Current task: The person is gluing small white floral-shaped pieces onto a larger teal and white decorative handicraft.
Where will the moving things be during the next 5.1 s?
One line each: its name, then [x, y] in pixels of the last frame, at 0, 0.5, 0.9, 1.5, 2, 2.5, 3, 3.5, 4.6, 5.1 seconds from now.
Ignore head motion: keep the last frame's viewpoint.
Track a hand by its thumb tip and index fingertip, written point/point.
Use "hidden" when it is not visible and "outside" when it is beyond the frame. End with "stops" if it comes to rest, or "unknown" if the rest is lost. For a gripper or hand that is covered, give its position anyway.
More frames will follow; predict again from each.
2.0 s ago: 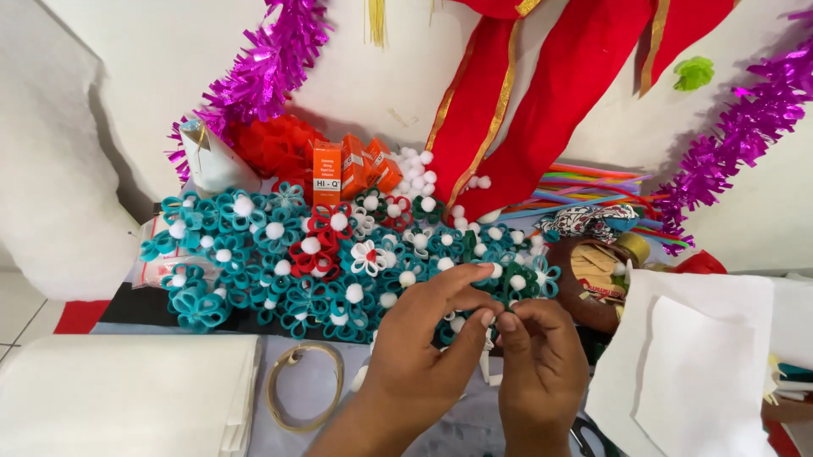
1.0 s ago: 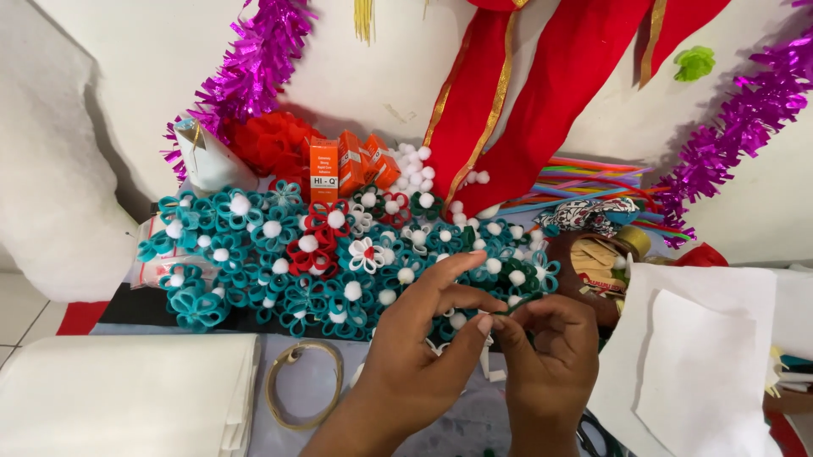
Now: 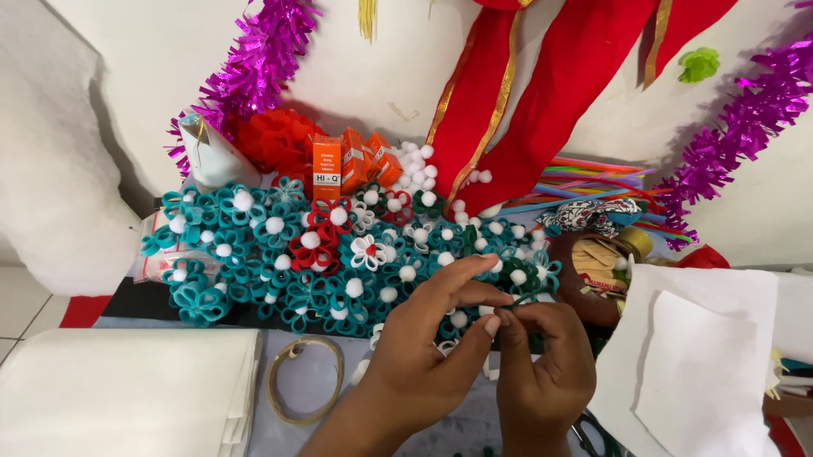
small dark green felt strip: [506, 306] [505, 304] [504, 312] [511, 302] [511, 305] [516, 304] [529, 296] [544, 290] [534, 300] [539, 299]
left hand: [490, 327]/[490, 261] [485, 322]/[476, 252] [487, 318]/[466, 240] [487, 322]/[473, 246] [486, 330]/[472, 247] [491, 342]/[481, 248] [507, 354]/[498, 257] [533, 376]/[536, 279] [514, 341]/[495, 254] [517, 344]/[497, 254]
right hand: [499, 315]/[514, 319] [499, 314]/[513, 310] [493, 322]/[507, 318] [500, 320]/[506, 322] [503, 320]/[505, 318] [512, 312]/[511, 313] [523, 310]/[536, 306] [540, 306]/[540, 300] [532, 313]/[534, 307] [531, 311]/[536, 308]

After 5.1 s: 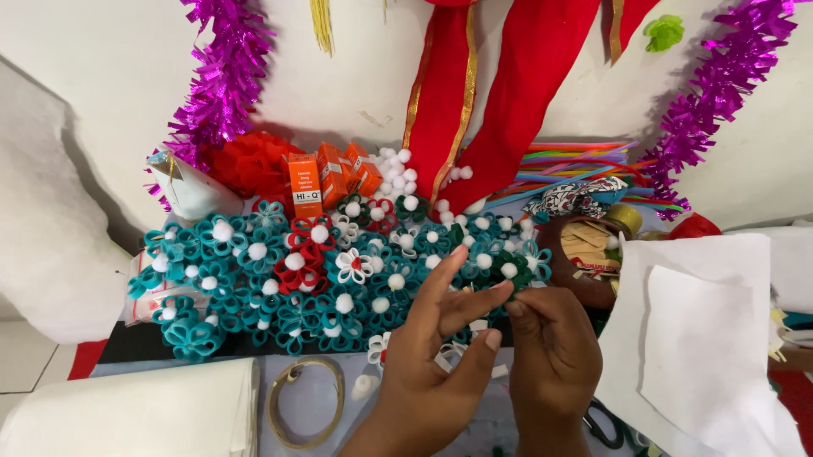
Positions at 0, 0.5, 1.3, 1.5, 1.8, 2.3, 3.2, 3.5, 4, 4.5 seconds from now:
left hand: [492, 343]/[463, 255] [497, 352]/[471, 255] [496, 354]/[480, 264] [492, 353]/[476, 264] [488, 347]/[473, 263] [485, 342]/[468, 264] [492, 347]/[470, 262] [494, 352]/[475, 264] [492, 344]/[472, 265] [487, 343]/[469, 261]

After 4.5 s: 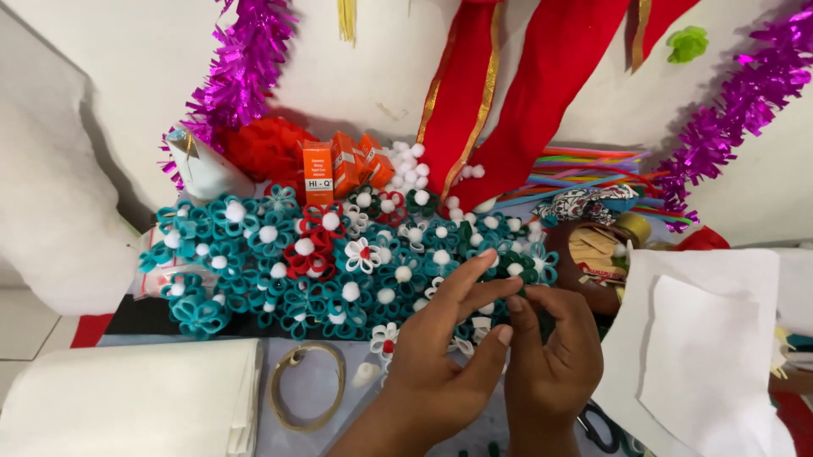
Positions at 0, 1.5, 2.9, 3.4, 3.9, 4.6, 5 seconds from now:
small dark green felt strip: [521, 292] [524, 295] [539, 292] [562, 285] [566, 285] [568, 279] [570, 280]
left hand: [502, 340]/[490, 257] [503, 343]/[493, 257] [512, 355]/[500, 260] [553, 411]/[523, 268] [565, 433]/[549, 290] [567, 430]/[529, 269] [564, 429]/[535, 274]
right hand: [512, 305]/[521, 298] [519, 307]/[522, 301] [533, 303]/[538, 295] [556, 298]/[555, 289] [564, 301]/[560, 282] [567, 311]/[561, 279] [568, 313]/[565, 276]

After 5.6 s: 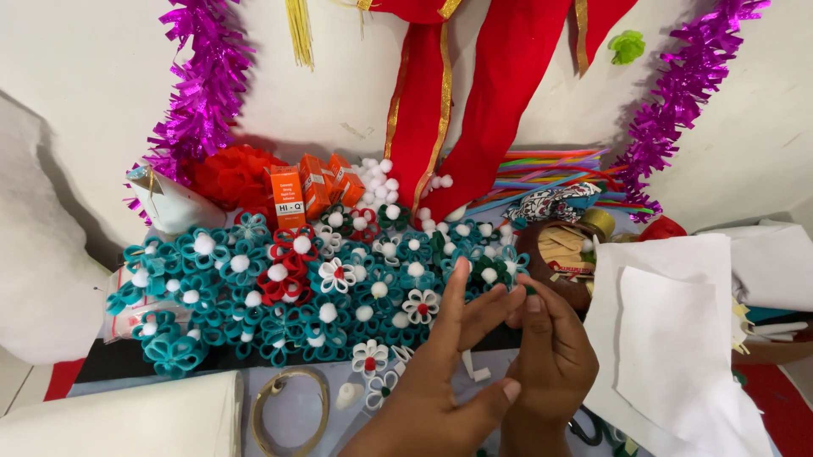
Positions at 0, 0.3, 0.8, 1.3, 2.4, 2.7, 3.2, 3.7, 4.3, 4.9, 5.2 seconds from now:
small dark green felt strip: [527, 291] [487, 308] [473, 332] [477, 335] [481, 332] [481, 337] [483, 335] hidden hidden hidden hidden
left hand: [504, 389]/[468, 266] [476, 347]/[455, 270] [471, 346]/[448, 270] [474, 355]/[415, 247] [473, 353]/[424, 245] [476, 359]/[434, 249] [474, 359]/[451, 257] [462, 343]/[442, 260] [466, 344]/[453, 261] stops
right hand: [533, 303]/[522, 283] [506, 313]/[491, 299] [496, 325]/[480, 327] [499, 334]/[481, 326] [502, 334]/[489, 333] [500, 337]/[489, 334] [500, 341]/[492, 339] [487, 436]/[498, 441] outside/[483, 441] outside outside/[488, 446]

